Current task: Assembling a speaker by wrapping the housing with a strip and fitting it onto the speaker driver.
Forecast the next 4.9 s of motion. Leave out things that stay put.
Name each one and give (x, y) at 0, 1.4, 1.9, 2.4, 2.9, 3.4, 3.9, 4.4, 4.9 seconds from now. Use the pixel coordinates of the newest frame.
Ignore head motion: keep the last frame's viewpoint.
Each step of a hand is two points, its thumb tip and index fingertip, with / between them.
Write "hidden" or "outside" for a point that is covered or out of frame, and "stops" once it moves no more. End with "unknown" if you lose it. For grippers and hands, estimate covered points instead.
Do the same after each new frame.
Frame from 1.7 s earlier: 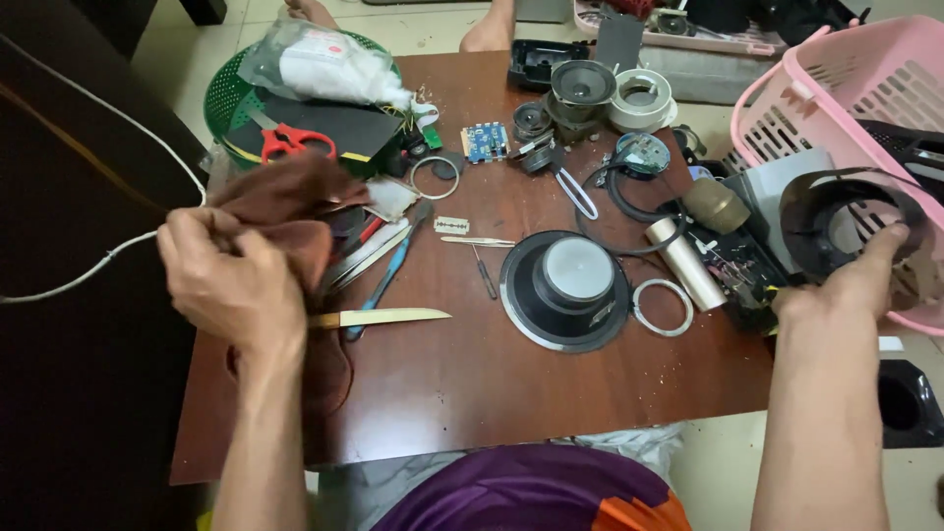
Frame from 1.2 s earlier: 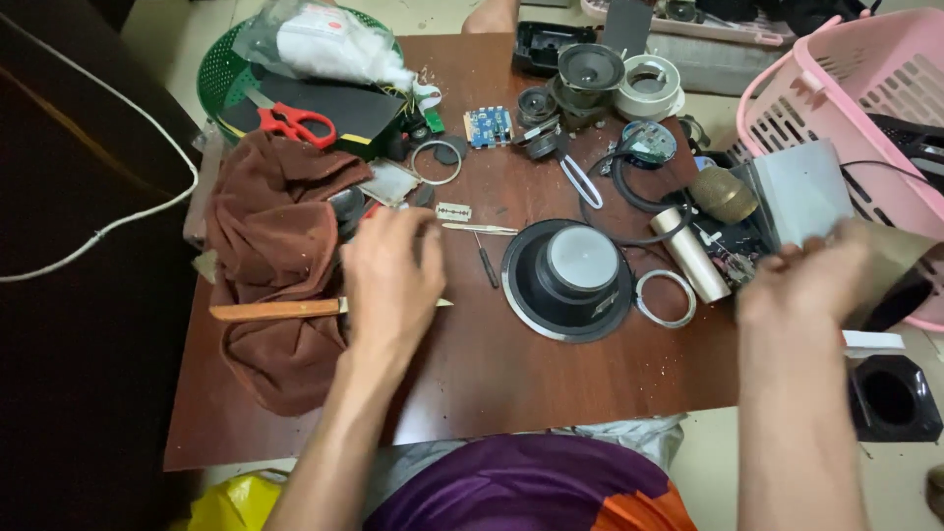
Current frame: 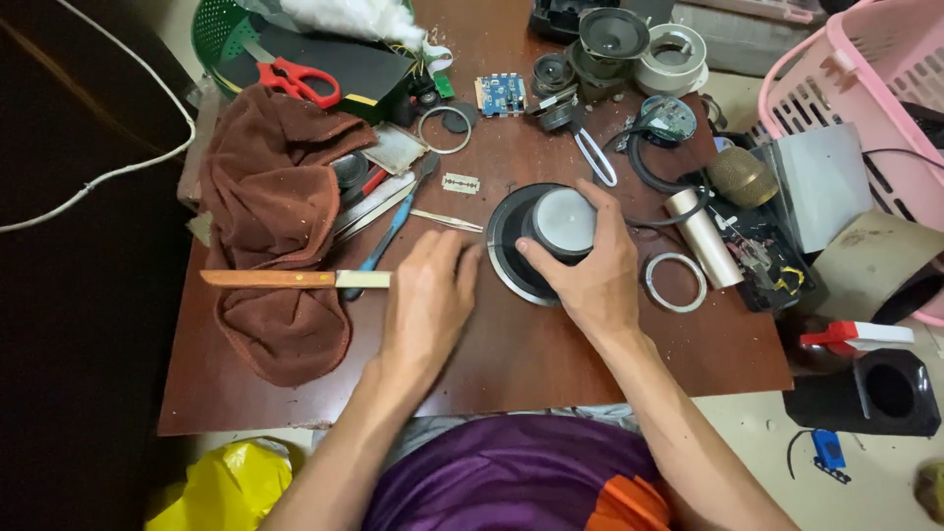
large black speaker driver with silver magnet: (549, 240) (551, 247) (551, 249) (551, 247) (547, 231) (531, 229) (533, 230) (541, 235) (541, 242)
small black screwdriver: hidden (491, 254) (490, 255) (480, 269) (468, 285) (466, 285) (465, 285) (463, 284) (461, 277)
left hand: (476, 252)/(476, 250) (491, 276)/(483, 277) (490, 275)/(482, 275) (493, 272)/(485, 272) (480, 276)/(482, 276) (482, 284)/(482, 285) (485, 286)/(480, 290) (479, 282)/(470, 286) (475, 266)/(468, 274)
right hand: (516, 244)/(581, 179) (521, 249)/(585, 197) (521, 249)/(585, 197) (520, 246)/(585, 194) (544, 257)/(576, 176) (514, 246)/(568, 178) (513, 249)/(569, 181) (507, 247)/(580, 186) (518, 256)/(568, 187)

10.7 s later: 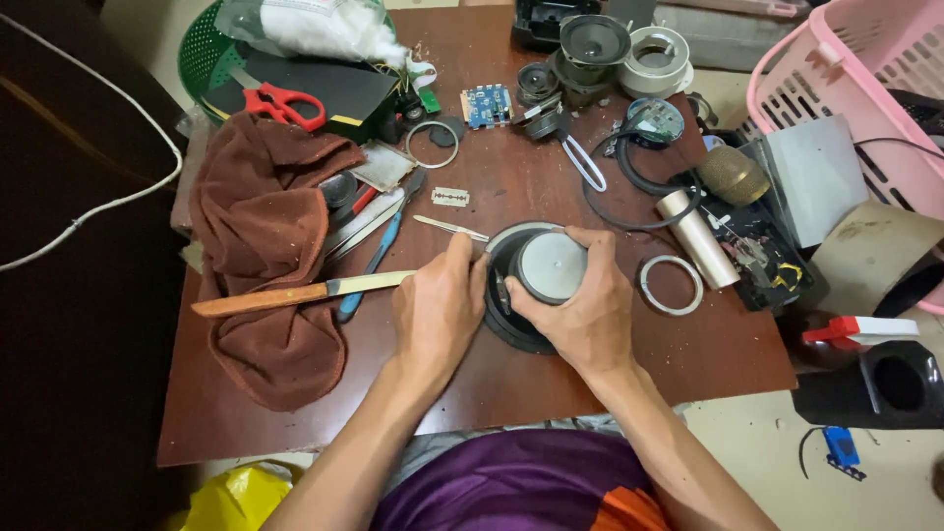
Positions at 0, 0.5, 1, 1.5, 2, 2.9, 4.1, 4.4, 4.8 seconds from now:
left hand: (484, 262)/(467, 271) (479, 256)/(469, 260) (477, 252)/(469, 250) (478, 249)/(469, 252) (482, 243)/(477, 248) (485, 233)/(471, 241) (492, 232)/(477, 248) stops

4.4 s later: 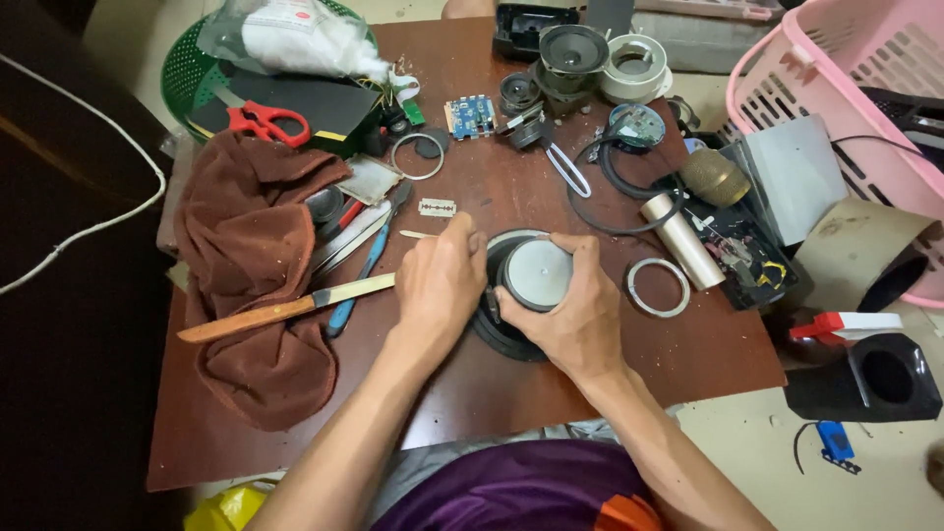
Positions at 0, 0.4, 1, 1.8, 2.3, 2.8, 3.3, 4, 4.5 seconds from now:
large black speaker driver with silver magnet: (531, 289) (532, 288) (530, 287) (535, 268) (538, 267) (534, 250) (535, 214) (545, 227) (547, 212)
knife with wooden handle: (302, 304) (302, 304) (302, 304) (302, 304) (302, 304) (302, 304) (302, 304) (295, 291) (393, 280)
metal tweezers: (423, 236) (423, 236) (423, 236) (423, 236) (423, 236) (423, 236) (423, 236) (423, 236) (476, 269)
left hand: (480, 241)/(466, 259) (479, 243)/(463, 260) (477, 249)/(461, 265) (469, 254)/(457, 265) (474, 251)/(466, 257) (454, 248)/(436, 248) (413, 297)/(400, 283) (364, 269)/(368, 272) (489, 294)/(470, 268)
right hand: (495, 295)/(553, 243) (498, 292)/(556, 241) (499, 294)/(554, 241) (504, 288)/(571, 245) (504, 290)/(572, 247) (505, 277)/(563, 217) (526, 260)/(576, 147) (611, 205)/(603, 188) (610, 193)/(599, 183)

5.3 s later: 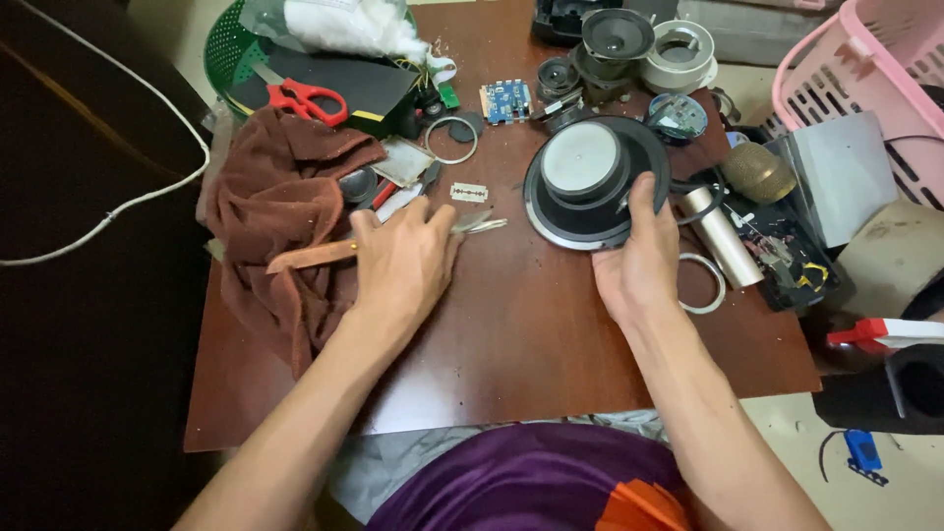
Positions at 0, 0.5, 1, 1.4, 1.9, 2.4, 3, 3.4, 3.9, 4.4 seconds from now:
large black speaker driver with silver magnet: (593, 178) (590, 179) (586, 173) (582, 174) (584, 171) (580, 172) (580, 177) (578, 177) (575, 178) (571, 180)
brown cloth: (280, 221) (296, 232) (302, 228) stops
knife with wooden handle: (372, 245) (403, 203) (411, 200) (406, 195) (410, 207) (421, 194) (407, 201) (423, 215) (420, 209) (415, 203)
left hand: (453, 234)/(445, 227) (512, 210)/(487, 210) (512, 201)/(490, 206) (509, 212)/(489, 212) (516, 221)/(497, 218) (520, 223)/(500, 219) (504, 217)/(486, 213) (529, 236)/(501, 231) (525, 237)/(492, 234) (509, 228)/(481, 226)
right hand: (648, 179)/(637, 162) (642, 172)/(627, 159) (625, 166)/(611, 161) (574, 179)/(600, 169) (569, 187)/(598, 174) (564, 197)/(597, 178) (561, 200)/(594, 188) (558, 203)/(592, 194) (556, 214)/(591, 205) (552, 215)/(585, 206)

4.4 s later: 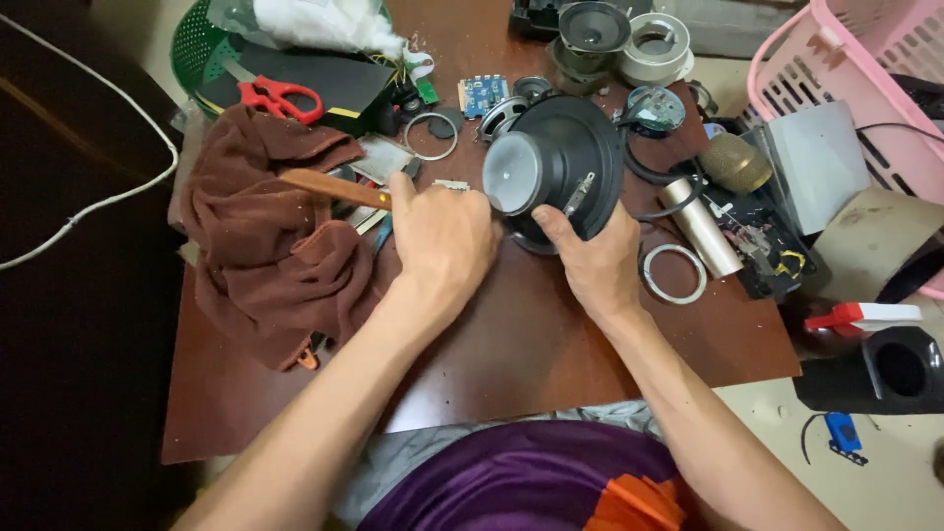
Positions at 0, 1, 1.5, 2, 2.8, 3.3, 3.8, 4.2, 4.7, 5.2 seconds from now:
large black speaker driver with silver magnet: (550, 174) (555, 206) (585, 197) (553, 232) (533, 245) (515, 248) (532, 276) (544, 268) stops
knife with wooden handle: (392, 202) (361, 197) stops
small black screwdriver: hidden hidden (424, 262) (424, 262) hidden hidden (467, 275) hidden hidden hidden
small black speaker driver: (503, 118) (492, 145) (482, 96) (466, 74) (469, 125) stops
left hand: (490, 224)/(462, 224) (471, 185)/(473, 153) (463, 119)/(454, 125) (449, 106)/(440, 99) (499, 140)/(499, 148) (422, 257)/(415, 248) (452, 305)/(437, 299) (472, 303)/(462, 313) (482, 289)/(482, 295) (485, 265)/(489, 260)
right hand: (532, 211)/(566, 201) (579, 198)/(573, 194) (646, 191)/(615, 184) (602, 222)/(573, 206) (585, 264)/(606, 287) (489, 273)/(540, 193) (500, 285)/(562, 221) (506, 271)/(589, 215) (510, 267)/(583, 214) (515, 267)/(585, 216)

